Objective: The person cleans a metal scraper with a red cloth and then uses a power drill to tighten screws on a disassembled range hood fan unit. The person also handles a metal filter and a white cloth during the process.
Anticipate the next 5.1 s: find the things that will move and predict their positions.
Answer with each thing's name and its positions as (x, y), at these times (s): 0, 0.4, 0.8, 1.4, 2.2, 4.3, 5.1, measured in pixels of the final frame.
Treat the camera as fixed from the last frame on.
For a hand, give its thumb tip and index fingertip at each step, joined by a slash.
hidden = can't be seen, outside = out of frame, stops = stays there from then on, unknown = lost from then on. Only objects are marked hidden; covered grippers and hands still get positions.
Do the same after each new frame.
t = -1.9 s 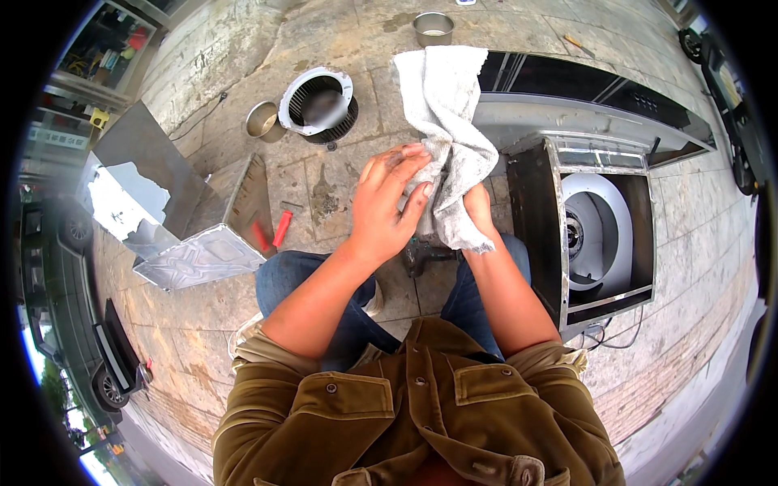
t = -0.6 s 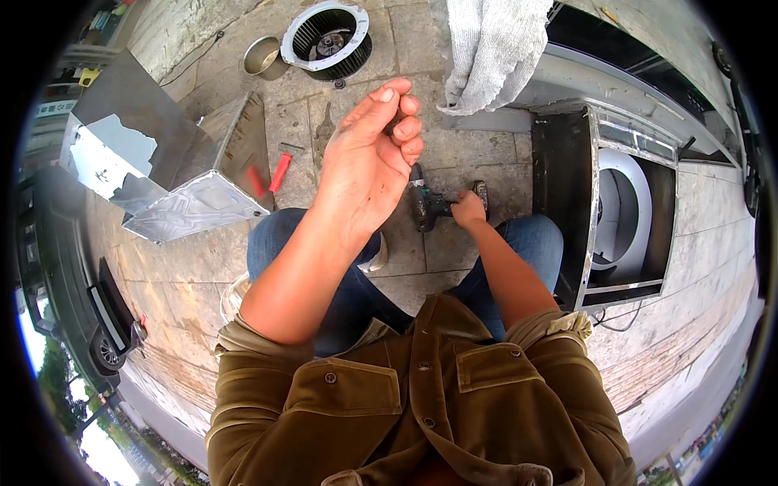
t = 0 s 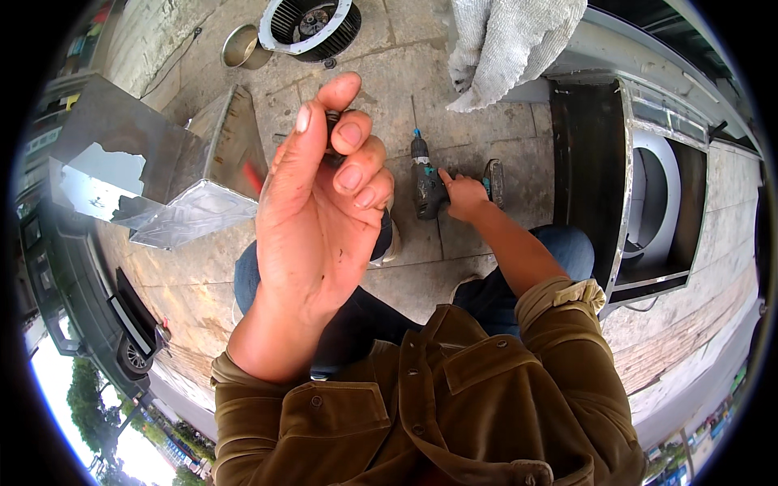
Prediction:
black and teal cordless drill: (430, 190) (508, 246) (674, 339) (681, 354) (644, 394) (653, 244) (688, 302)
handful of small screws: (332, 125) (278, 79) (599, 109) (678, 157) (693, 197) hidden hidden
left hand: (294, 112)/(349, 78) (261, 51)/(295, 22) (600, 97)/(599, 94) (686, 150)/(680, 158) (700, 187)/(697, 202) (670, 174)/(674, 172) (663, 173)/(663, 172)
right hand: (452, 205)/(446, 171) (522, 285)/(529, 207) (639, 359)/(661, 328) (668, 378)/(675, 343) (657, 399)/(658, 377) (663, 264)/(664, 228) (687, 304)/(689, 301)

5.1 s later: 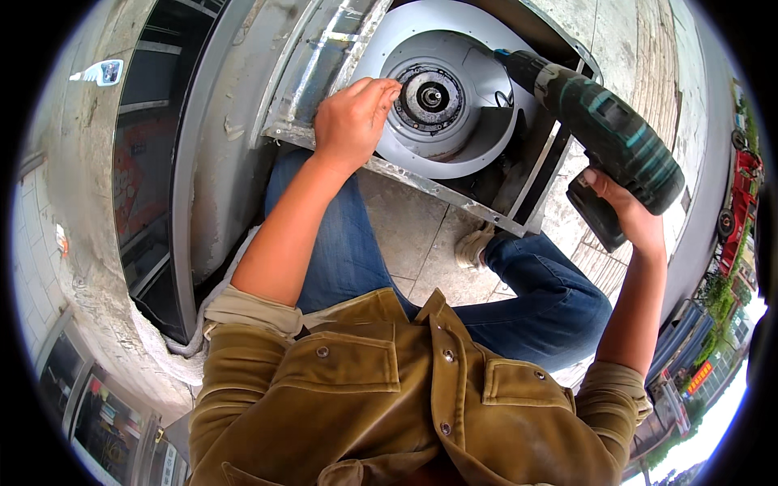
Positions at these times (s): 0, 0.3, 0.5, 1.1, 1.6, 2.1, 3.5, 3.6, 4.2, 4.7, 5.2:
black and teal cordless drill: (602, 134) (657, 212) (658, 227) (654, 230) (627, 218) (617, 215) (638, 216) (641, 218) (652, 220) (648, 246) (656, 234)
left hand: (401, 94)/(402, 87) (444, 135)/(442, 132) (425, 133)/(423, 128) (478, 125)/(474, 122) (459, 41)/(466, 42) (443, 58)/(456, 58) (415, 102)/(404, 102) (416, 102)/(403, 102) (420, 98)/(405, 90) (450, 94)/(440, 86) (448, 96)/(444, 89)
right hand: (589, 175)/(593, 156) (633, 240)/(637, 213) (639, 254)/(640, 230) (633, 257)/(626, 239) (608, 261)/(606, 229) (599, 262)/(595, 234) (622, 257)/(615, 226) (627, 255)/(618, 223) (638, 261)/(627, 220) (628, 280)/(630, 237) (640, 267)/(638, 227)

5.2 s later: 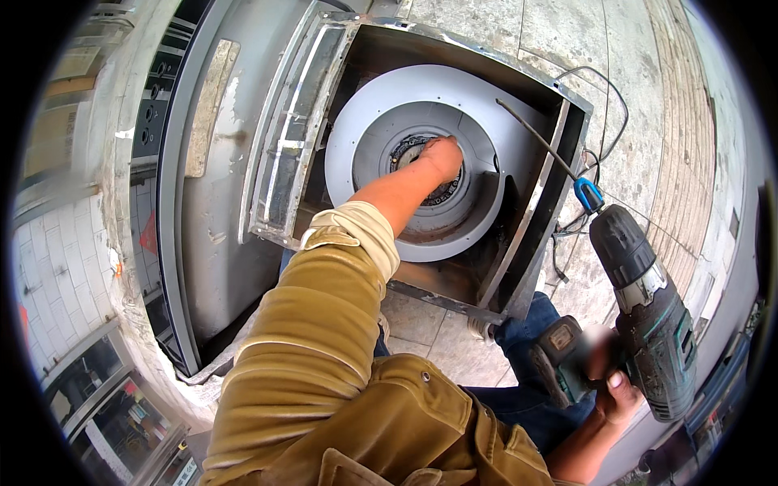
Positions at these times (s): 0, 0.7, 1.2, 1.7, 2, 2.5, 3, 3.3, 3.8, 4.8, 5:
black and teal cordless drill: (650, 326) (605, 305) (601, 306) (588, 265) (458, 152) (390, 107) (411, 113) (404, 112) (400, 104) (429, 123) (485, 151)
handful of small screws: hidden (420, 145) (403, 149) (397, 141) hidden hidden hidden hidden hidden hidden hidden
left hand: (448, 164)/(445, 156) (416, 136)/(426, 132) (398, 129)/(404, 134) (401, 117)/(412, 124) (400, 117)/(403, 123) (403, 127)/(400, 125) (411, 135)/(410, 133) (410, 134)/(410, 129) (394, 163)/(395, 161) (381, 144)/(391, 144) (378, 143)/(388, 140)
right hand: (611, 377)/(633, 312) (569, 362)/(576, 333) (561, 357)/(567, 332) (553, 319)/(563, 295) (478, 209)/(480, 166) (415, 154)/(422, 129) (432, 153)/(431, 131) (429, 149)/(432, 134) (431, 134)/(449, 131) (466, 153)/(466, 132) (497, 212)/(496, 170)

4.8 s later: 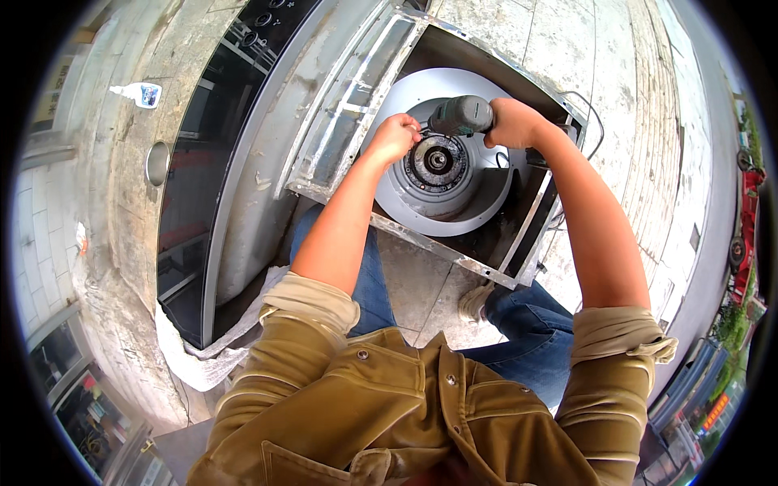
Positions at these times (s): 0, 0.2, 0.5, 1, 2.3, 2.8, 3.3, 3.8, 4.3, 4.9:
black and teal cordless drill: (464, 117) (528, 140) (599, 254) (589, 262) (516, 213) (485, 205) (486, 200) (481, 193) (482, 193) (615, 238)
handful of small screws: hidden hidden (427, 135) (441, 141) hidden hidden hidden hidden hidden hidden
left hand: (410, 130)/(418, 131) (409, 128)/(419, 127) (432, 126)/(434, 132) (438, 138)/(452, 139) (426, 129)/(419, 129) (429, 127)/(423, 130) (432, 130)/(427, 130) (432, 131)/(426, 132) (431, 134)/(425, 135) (437, 177)/(437, 177)
right hand: (493, 144)/(492, 128) (534, 183)/(532, 155) (574, 289)/(580, 264) (564, 298)/(566, 268) (540, 231)/(536, 217) (519, 191)/(507, 188) (514, 188)/(504, 183) (511, 182)/(502, 181) (509, 185)/(500, 179) (595, 265)/(606, 234)

